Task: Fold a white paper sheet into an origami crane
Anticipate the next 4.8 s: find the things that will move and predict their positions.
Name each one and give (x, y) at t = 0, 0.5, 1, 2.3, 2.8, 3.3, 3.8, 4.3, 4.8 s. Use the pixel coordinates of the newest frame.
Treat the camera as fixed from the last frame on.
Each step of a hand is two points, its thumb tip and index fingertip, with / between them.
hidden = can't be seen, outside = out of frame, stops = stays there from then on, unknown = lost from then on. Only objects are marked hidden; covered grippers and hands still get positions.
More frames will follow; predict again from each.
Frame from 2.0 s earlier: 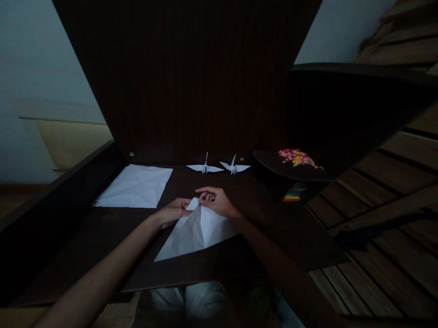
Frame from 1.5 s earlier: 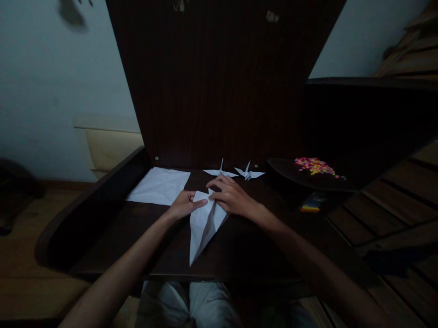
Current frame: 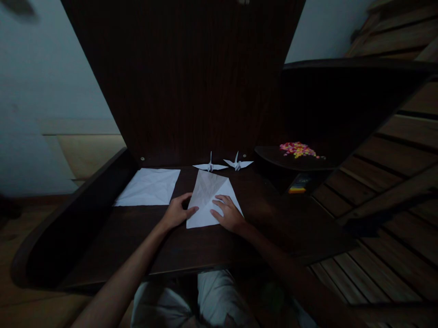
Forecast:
white origami paper being folded: (211, 200) (214, 205) (207, 205) (212, 212) (214, 212) (212, 211) (211, 212) (212, 210) (215, 209)
left hand: (199, 208)/(198, 197) (203, 213)/(206, 200) (194, 207)/(191, 195) (197, 231)/(202, 216) (207, 230)/(208, 214) (200, 224)/(204, 210) (197, 220)/(204, 210) (192, 226)/(205, 215) (204, 228)/(207, 218)
right hand: (212, 211)/(211, 203) (214, 210)/(208, 204) (212, 215)/(208, 209) (221, 211)/(213, 210) (223, 211)/(215, 210) (224, 213)/(214, 213) (224, 213)/(211, 211) (222, 213)/(212, 209) (221, 212)/(216, 209)

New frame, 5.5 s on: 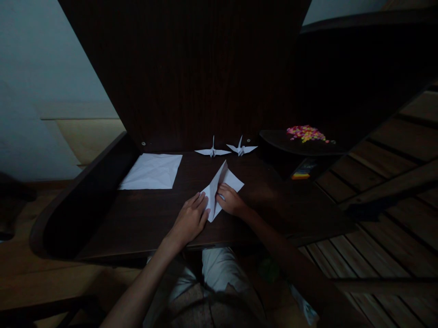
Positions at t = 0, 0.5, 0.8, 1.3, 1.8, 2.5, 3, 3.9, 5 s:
white origami paper being folded: (218, 190) (218, 191) (218, 192) (217, 192) (217, 188) (210, 192) (206, 189) (196, 189) (202, 193)
left hand: (208, 211)/(211, 199) (207, 215)/(210, 200) (204, 216)/(201, 189) (203, 210)/(203, 194) (199, 206)/(202, 190) (192, 202)/(192, 197) (192, 201)/(186, 177) (204, 205)/(208, 198) (202, 211)/(216, 200)
right hand: (215, 194)/(211, 198) (210, 199)/(208, 196) (207, 202)/(207, 195) (206, 212)/(207, 195) (208, 220)/(204, 196) (210, 209)/(200, 197) (215, 207)/(199, 203) (220, 206)/(212, 209) (216, 187)/(208, 186)

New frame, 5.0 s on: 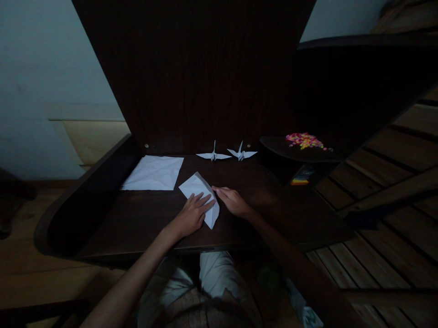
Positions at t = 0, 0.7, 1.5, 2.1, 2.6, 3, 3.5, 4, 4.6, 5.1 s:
white origami paper being folded: (202, 196) (206, 203) (203, 202) (204, 202) (205, 201) (204, 202) (206, 200) (210, 205) (212, 204) (210, 210)
left hand: (202, 213)/(215, 203) (212, 216)/(215, 211) (200, 212)/(200, 214) (206, 219)/(202, 222) (205, 217)/(201, 222) (205, 219)/(200, 217) (206, 220)/(214, 206) (210, 222)/(215, 212) (227, 227)/(217, 217) (197, 223)/(202, 220)
right hand: (216, 190)/(209, 189) (214, 204)/(208, 199) (209, 221)/(208, 199) (220, 206)/(210, 198) (219, 204)/(211, 198) (223, 215)/(212, 201) (223, 215)/(212, 199) (223, 214)/(217, 193) (220, 195)/(213, 186) (217, 208)/(209, 195)

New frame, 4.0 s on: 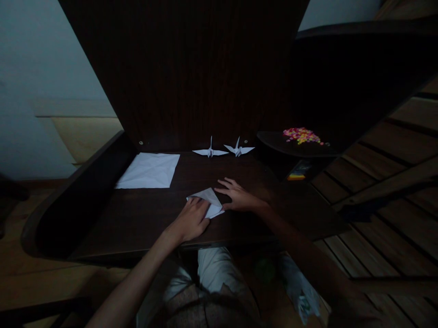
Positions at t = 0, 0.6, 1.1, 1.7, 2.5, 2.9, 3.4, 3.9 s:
white origami paper being folded: (207, 201) (209, 200) (207, 207) (213, 190) (206, 185) (208, 187) (212, 191) (211, 191)
left hand: (206, 218)/(212, 208) (224, 224)/(214, 214) (193, 220)/(198, 217) (212, 199)/(214, 183) (192, 191)/(203, 186) (201, 199)/(203, 187) (202, 196)/(207, 189) (204, 188)/(207, 174)
right hand: (220, 210)/(214, 190) (216, 192)/(209, 183) (214, 205)/(206, 192) (217, 186)/(211, 178) (219, 189)/(214, 186) (218, 184)/(217, 186) (219, 185)/(217, 175) (218, 186)/(217, 185)

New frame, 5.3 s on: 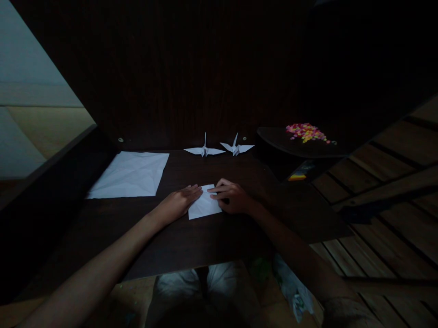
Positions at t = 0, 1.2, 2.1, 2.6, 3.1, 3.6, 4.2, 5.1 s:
left hand: (194, 201)/(204, 194) (196, 202)/(200, 204) (206, 215)/(212, 202) (207, 215)/(211, 202) (207, 212)/(211, 202) (205, 209)/(208, 194) (208, 211)/(207, 190) (200, 220)/(206, 199)
right hand: (217, 202)/(210, 203) (217, 210)/(209, 199) (212, 194)/(213, 195) (212, 193)/(209, 187) (214, 192)/(214, 190) (216, 200)/(207, 200) (212, 195)/(208, 188) (215, 202)/(206, 195)

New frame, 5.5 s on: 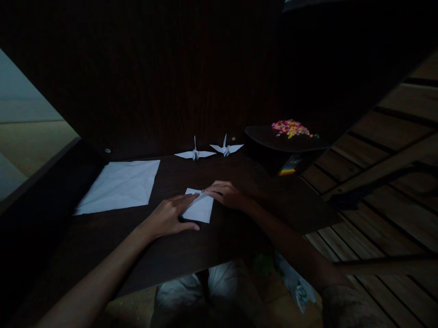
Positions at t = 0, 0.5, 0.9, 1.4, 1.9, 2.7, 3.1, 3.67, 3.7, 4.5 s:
white origami paper being folded: (198, 205) (195, 195) (199, 197) (204, 206) (206, 216) (204, 197) (199, 186) (200, 200) (200, 200) (201, 206)
left hand: (197, 228)/(200, 196) (193, 200)/(192, 203) (191, 196)/(194, 199) (192, 200)/(197, 200) (199, 210)/(198, 217) (195, 217)/(197, 200) (192, 199)/(192, 195) (201, 208)/(202, 202) (201, 208)/(202, 201) (197, 200)/(199, 194)
right hand: (207, 194)/(201, 195) (209, 186)/(204, 191) (207, 191)/(206, 187) (210, 191)/(203, 190) (209, 196)/(201, 201) (218, 193)/(207, 185) (213, 197)/(204, 184) (204, 198)/(202, 177) (204, 197)/(202, 177) (204, 198)/(199, 193)

